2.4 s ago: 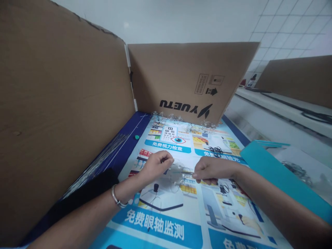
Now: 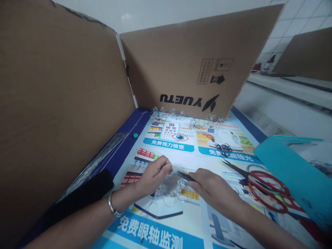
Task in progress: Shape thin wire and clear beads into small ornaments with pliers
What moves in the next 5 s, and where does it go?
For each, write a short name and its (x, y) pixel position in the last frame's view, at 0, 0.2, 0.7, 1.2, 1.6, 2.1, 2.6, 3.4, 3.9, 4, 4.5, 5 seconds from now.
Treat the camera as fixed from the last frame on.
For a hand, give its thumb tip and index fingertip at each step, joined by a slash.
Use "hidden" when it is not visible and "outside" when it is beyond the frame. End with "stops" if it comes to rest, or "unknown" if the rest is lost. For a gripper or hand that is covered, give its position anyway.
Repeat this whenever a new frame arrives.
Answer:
yellow-handled needle-nose pliers: (190, 179) (189, 180) (189, 183) (188, 186) (187, 186) (187, 188) (189, 183) (190, 188) (189, 191) (189, 192) (201, 178) (200, 183)
wire and clear bead ornament: (173, 183) (173, 185) (173, 192) (172, 194) (171, 194) (170, 194) (177, 193) (174, 195) (173, 199) (173, 200) (177, 177) (181, 179)
left hand: (171, 165)/(172, 171) (172, 166)/(171, 173) (173, 173)/(174, 179) (173, 177)/(173, 182) (172, 177)/(173, 182) (172, 177)/(173, 181) (177, 180)/(175, 186) (176, 186)/(175, 189) (176, 189)/(176, 192) (176, 190)/(175, 192) (167, 163)/(171, 169) (172, 166)/(176, 172)
right hand: (190, 181)/(191, 184) (187, 183)/(191, 183) (187, 186)/(191, 186) (186, 189)/(190, 188) (186, 190)/(189, 190) (185, 191)/(188, 195) (188, 188)/(195, 188) (187, 192)/(193, 195) (188, 195)/(200, 205) (187, 197)/(200, 206) (190, 176)/(196, 184) (190, 183)/(198, 190)

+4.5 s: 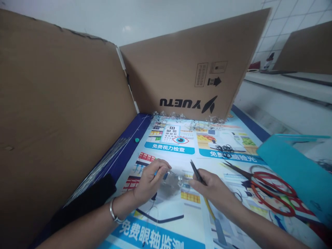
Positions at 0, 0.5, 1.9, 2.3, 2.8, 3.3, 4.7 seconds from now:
yellow-handled needle-nose pliers: (200, 180) (199, 185) (204, 181) (201, 177) (194, 184) (202, 177) (191, 189)
wire and clear bead ornament: (176, 180) (180, 182) (179, 180) (178, 183) (176, 185) (170, 188) (174, 197)
left hand: (165, 166)/(169, 172) (170, 169)/(175, 174) (167, 176)/(170, 178) (170, 176)/(172, 178) (172, 172)/(173, 177) (170, 172)/(172, 177) (174, 186)/(179, 189)
right hand: (189, 179)/(196, 186) (189, 185)/(197, 193) (193, 177)/(194, 182) (192, 176)/(194, 177) (192, 186)/(185, 176) (198, 180)/(194, 176) (193, 192)/(187, 188)

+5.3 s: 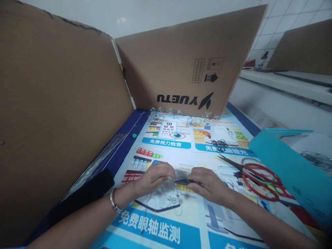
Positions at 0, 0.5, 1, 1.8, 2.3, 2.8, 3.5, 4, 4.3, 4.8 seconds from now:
yellow-handled needle-nose pliers: (187, 182) (189, 180) (188, 181) (187, 180) (187, 179) (186, 179) (192, 177) stops
wire and clear bead ornament: (172, 189) (172, 187) (172, 189) (173, 188) (174, 188) (174, 188) (178, 179) stops
right hand: (188, 185)/(187, 186) (191, 181)/(187, 181) (190, 183)/(189, 180) (189, 182)/(190, 181) (188, 182)/(191, 183) (188, 182)/(192, 184) (193, 179)/(197, 175) (192, 179)/(198, 177) (192, 178)/(200, 178) (193, 176)/(199, 177)

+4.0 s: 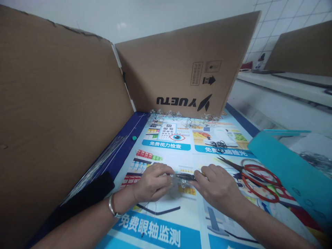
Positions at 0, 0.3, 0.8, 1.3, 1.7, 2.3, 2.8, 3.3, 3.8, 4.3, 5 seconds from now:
yellow-handled needle-nose pliers: (192, 178) (191, 178) (191, 176) (192, 176) (190, 177) (173, 198) (159, 191) (167, 189) (175, 187) (178, 188) (178, 188)
wire and clear bead ornament: (177, 181) (177, 181) (177, 180) (173, 182) (173, 180) (163, 165) (161, 162) (161, 162) (163, 166) (163, 166) (167, 169)
short piece of thin wire: hidden hidden hidden hidden (150, 203) (150, 203) (150, 203) (150, 203) (150, 203) (161, 204) (177, 204)
left hand: (169, 183)/(172, 185) (169, 183)/(170, 185) (167, 178)/(172, 178) (168, 171)/(171, 174) (166, 167)/(172, 167) (156, 151)/(160, 155) (153, 147)/(158, 152) (154, 148)/(160, 152) (156, 151)/(161, 155) (156, 151)/(162, 156) (161, 156)/(166, 162)
right hand: (192, 181)/(198, 179) (192, 180)/(199, 180) (192, 177)/(198, 179) (193, 178)/(195, 175) (191, 181)/(193, 181) (177, 201)/(182, 199) (164, 193)/(171, 193) (165, 190)/(163, 195) (177, 195)/(181, 190) (152, 202)/(154, 205) (183, 194)/(181, 198)

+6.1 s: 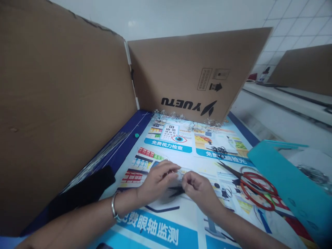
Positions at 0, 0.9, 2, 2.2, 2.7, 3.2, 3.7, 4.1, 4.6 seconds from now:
yellow-handled needle-nose pliers: (182, 191) (188, 187) (192, 189) (193, 191) (199, 186) (199, 194) (199, 194) (198, 196) (197, 200)
wire and clear bead ornament: (177, 177) (178, 177) (175, 184) (175, 184) (177, 177) (178, 182) (178, 183) (179, 185) (176, 185)
left hand: (176, 173)/(181, 170) (178, 175)/(175, 180) (177, 172)/(179, 178) (176, 172)/(177, 180) (178, 173)/(173, 179) (180, 182)/(177, 189) (180, 185)/(177, 190) (181, 187)/(178, 192) (181, 180)/(179, 186)
right hand: (186, 185)/(185, 187) (199, 200)/(186, 186) (205, 204)/(195, 196) (197, 197)/(195, 193) (197, 189)/(199, 184) (197, 197)/(200, 188) (197, 197)/(201, 189) (197, 199)/(200, 192) (196, 203)/(200, 198)

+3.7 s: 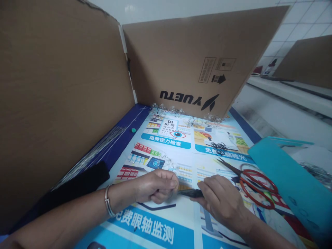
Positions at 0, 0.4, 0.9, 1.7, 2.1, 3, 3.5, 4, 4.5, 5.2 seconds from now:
yellow-handled needle-nose pliers: (197, 194) (196, 196) (194, 200) (190, 200) (190, 200) (195, 191) (188, 194) (186, 196) (186, 197) (188, 199)
wire and clear bead ornament: (175, 181) (175, 183) (173, 184) (173, 189) (174, 189) (172, 177) (172, 178) (171, 180) (171, 180) (170, 184)
left hand: (177, 184)/(174, 189) (177, 186)/(174, 192) (178, 178)/(175, 184) (176, 183)/(179, 189) (176, 186)/(179, 190) (172, 171)/(170, 179) (171, 174)/(168, 181) (173, 176)/(170, 183) (174, 175)/(169, 183) (173, 176)/(171, 185)
right hand: (194, 196)/(199, 187) (194, 197)/(197, 190) (193, 202)/(198, 197) (188, 203)/(197, 202) (189, 204)/(196, 202) (191, 193)/(194, 191) (189, 197)/(191, 188) (187, 200)/(189, 190) (188, 200)/(189, 190) (187, 201)/(195, 202)

